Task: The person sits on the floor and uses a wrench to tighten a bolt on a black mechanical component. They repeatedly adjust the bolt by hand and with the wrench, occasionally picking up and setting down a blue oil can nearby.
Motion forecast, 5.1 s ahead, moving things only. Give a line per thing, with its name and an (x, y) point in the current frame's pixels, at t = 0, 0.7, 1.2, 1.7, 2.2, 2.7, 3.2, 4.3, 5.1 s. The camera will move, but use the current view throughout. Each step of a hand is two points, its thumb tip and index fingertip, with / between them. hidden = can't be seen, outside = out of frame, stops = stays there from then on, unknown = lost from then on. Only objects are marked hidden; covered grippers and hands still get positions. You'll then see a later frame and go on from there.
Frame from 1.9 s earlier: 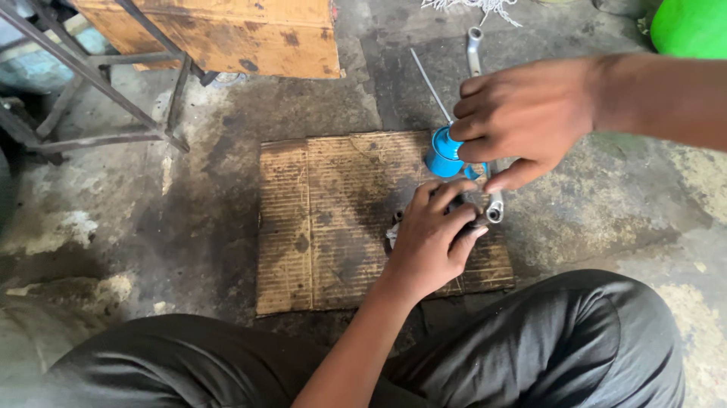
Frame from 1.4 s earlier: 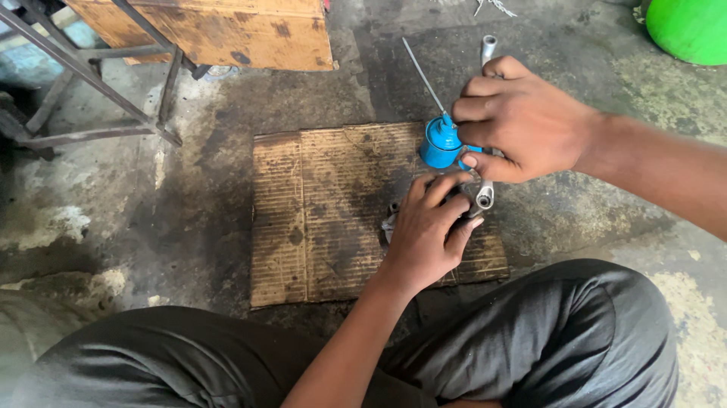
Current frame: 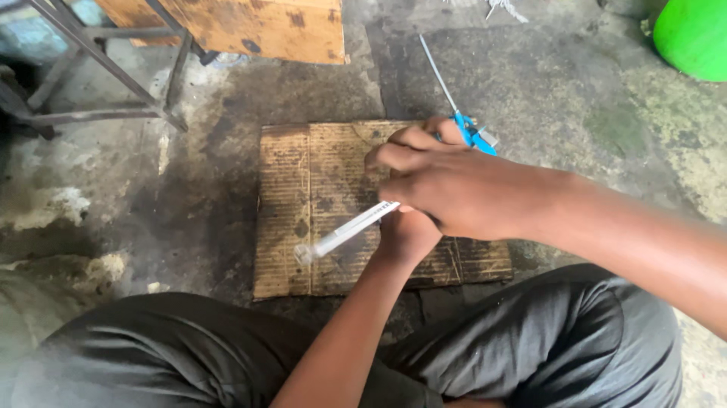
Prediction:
silver double-ended ring wrench: (384, 210) (490, 267) (518, 178) (536, 119) (406, 118) (379, 218) (287, 306) stops
black cylindrical starter motor: hidden (448, 197) (443, 195) (446, 196) (444, 192) (436, 185) (428, 179) (443, 183) (445, 187)
long steel socket: hidden (466, 178) (461, 170) (468, 173) (470, 178) (450, 183) (430, 187) (474, 158) (464, 169)
left hand: (460, 195)/(452, 174) (466, 191)/(457, 174) (462, 186)/(452, 167) (469, 190)/(461, 174) (472, 191)/(462, 175) (458, 177)/(449, 161) (447, 167)/(437, 159) (458, 191)/(441, 157) (464, 188)/(448, 154)
right hand: (432, 211)/(386, 201) (471, 235)/(474, 233) (511, 188)/(498, 172) (553, 147)/(495, 135) (471, 131)/(446, 130) (433, 204)/(380, 185) (475, 189)/(475, 163) (476, 154)/(482, 151) (462, 166)/(466, 145)

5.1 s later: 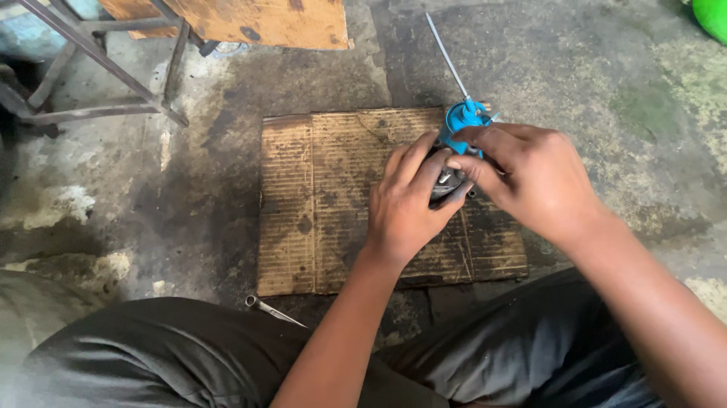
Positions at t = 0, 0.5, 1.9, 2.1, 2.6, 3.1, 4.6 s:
black cylindrical starter motor: (445, 186) (444, 183) (443, 178) (447, 178) (445, 179) (447, 180) (463, 185)
left hand: (467, 186)/(449, 149) (469, 184)/(447, 153) (468, 182)/(448, 150) (467, 186)/(451, 149) (467, 186)/(451, 149) (467, 189)/(453, 151) (483, 194)/(475, 155)
right hand: (463, 164)/(467, 141) (494, 168)/(473, 159) (473, 138)/(475, 129) (462, 133)/(478, 132) (492, 173)/(464, 146) (483, 147)/(489, 113) (474, 143)/(480, 133)

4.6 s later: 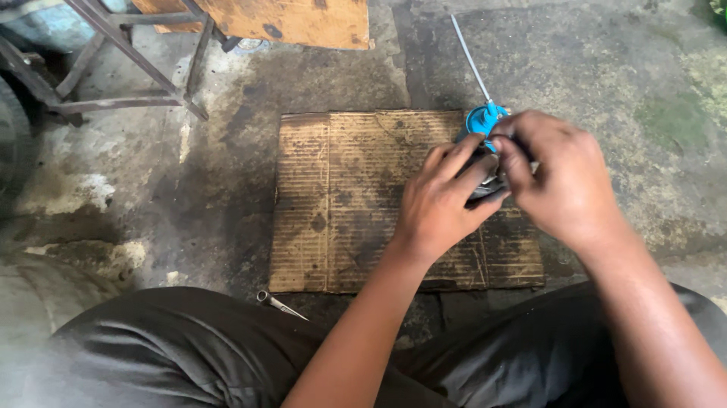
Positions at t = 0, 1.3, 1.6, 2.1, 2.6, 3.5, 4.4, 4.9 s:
black cylindrical starter motor: (482, 186) (484, 184) (483, 183) (482, 182) (482, 181) (482, 181) (474, 179) (461, 200)
long steel socket: hidden (525, 162) (515, 166) (524, 160) (514, 156) (515, 165) (504, 159) (488, 188)
left hand: (502, 195)/(495, 156) (506, 195)/(493, 161) (504, 194)/(493, 159) (499, 194)/(490, 153) (499, 193)/(491, 152) (500, 192)/(491, 155) (486, 197)/(484, 146) (474, 222)/(463, 153)
right hand: (496, 142)/(503, 133) (527, 151)/(531, 136) (528, 139)/(530, 136) (516, 143)/(527, 138) (512, 143)/(521, 139) (534, 146)/(532, 119) (504, 156)/(511, 137) (497, 190)/(478, 171)

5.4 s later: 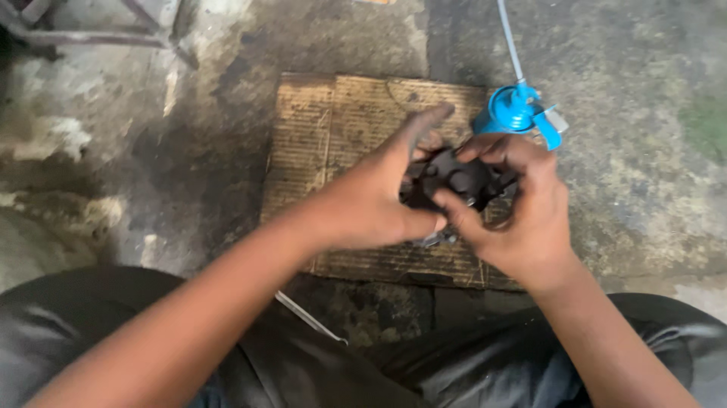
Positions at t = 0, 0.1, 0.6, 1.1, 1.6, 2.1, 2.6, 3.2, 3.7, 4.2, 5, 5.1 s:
silver double-ended ring wrench: (298, 311) (298, 311) (298, 311) (317, 248) (343, 166) stops
black cylindrical starter motor: (451, 188) (444, 187) (451, 186) (453, 188) (455, 178) (463, 180) stops
long steel socket: (502, 184) (506, 170) (509, 161) (516, 160) (502, 150) (529, 141) (518, 151) (510, 154) (524, 146) (532, 152) stops
left hand: (442, 222)/(442, 109) (412, 203)/(413, 111) (302, 295)/(308, 289) (315, 249)/(317, 245) (471, 231)/(457, 86) (488, 201)/(471, 127) (480, 204)/(459, 123) (484, 204)/(462, 118) (484, 208)/(464, 123) (487, 209)/(468, 124) (486, 207)/(465, 120) (486, 208)/(469, 126)
right hand: (439, 197)/(496, 155) (453, 179)/(501, 145) (458, 162)/(508, 137) (465, 162)/(512, 132) (510, 141)/(505, 126) (520, 128)/(520, 119) (512, 149)/(517, 113) (504, 149)/(515, 122) (532, 124)/(536, 115) (523, 143)/(532, 131) (549, 147)/(540, 120) (557, 145)/(555, 119)

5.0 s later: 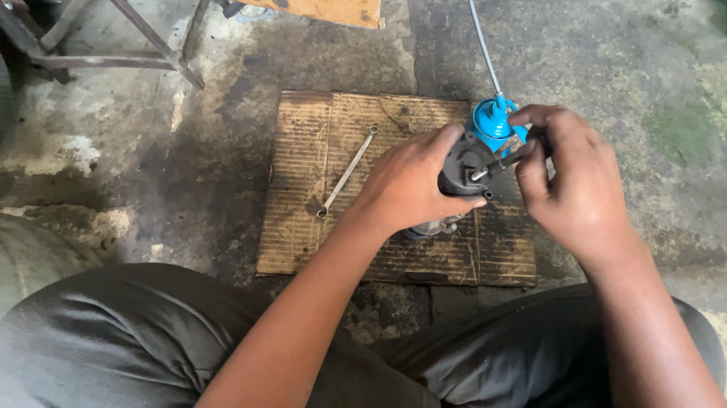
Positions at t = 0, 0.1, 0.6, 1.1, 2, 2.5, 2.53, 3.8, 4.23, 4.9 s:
long steel socket: (516, 155) (519, 159) (517, 159) (521, 155) (520, 171) hidden hidden hidden (528, 177) hidden
right hand: (534, 149)/(525, 126) (540, 147)/(538, 124) (530, 144)/(523, 132) (521, 153)/(537, 125) (486, 166)/(506, 178) (519, 172)/(510, 161) (522, 169)/(516, 157) (499, 167)/(499, 151) (496, 164)/(509, 150) (493, 162)/(507, 155)

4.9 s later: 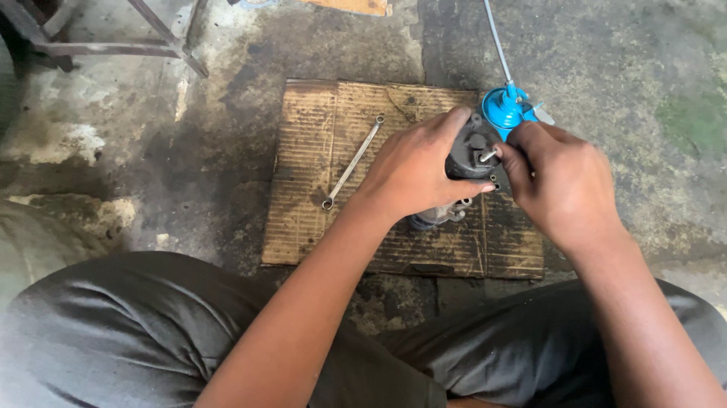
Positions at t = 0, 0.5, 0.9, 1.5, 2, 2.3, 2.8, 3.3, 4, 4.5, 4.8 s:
black cylindrical starter motor: (465, 161) (463, 162) (464, 161) (464, 160) (465, 162) (465, 165) (469, 165) (475, 167) (460, 161) (446, 159) (439, 164)
long thin dark bolt: hidden hidden (509, 149) (519, 147) (518, 148) (499, 143) (523, 118) (566, 135) (513, 193) (543, 189) (543, 189)
left hand: (487, 190)/(467, 109) (485, 191)/(465, 109) (487, 191)/(467, 109) (489, 190)/(463, 108) (490, 191)/(466, 108) (490, 192)/(469, 114) (490, 192)/(471, 116) (490, 196)/(478, 114) (481, 184)/(455, 111) (480, 170)/(428, 115) (470, 183)/(419, 125)
right hand: (500, 151)/(514, 144) (494, 148)/(519, 150) (529, 163)/(512, 136) (542, 168)/(510, 143) (502, 152)/(516, 141) (525, 152)/(518, 142) (569, 115)/(563, 118) (594, 125)/(585, 119) (508, 170)/(512, 168) (478, 199)/(485, 155) (439, 212)/(444, 159)

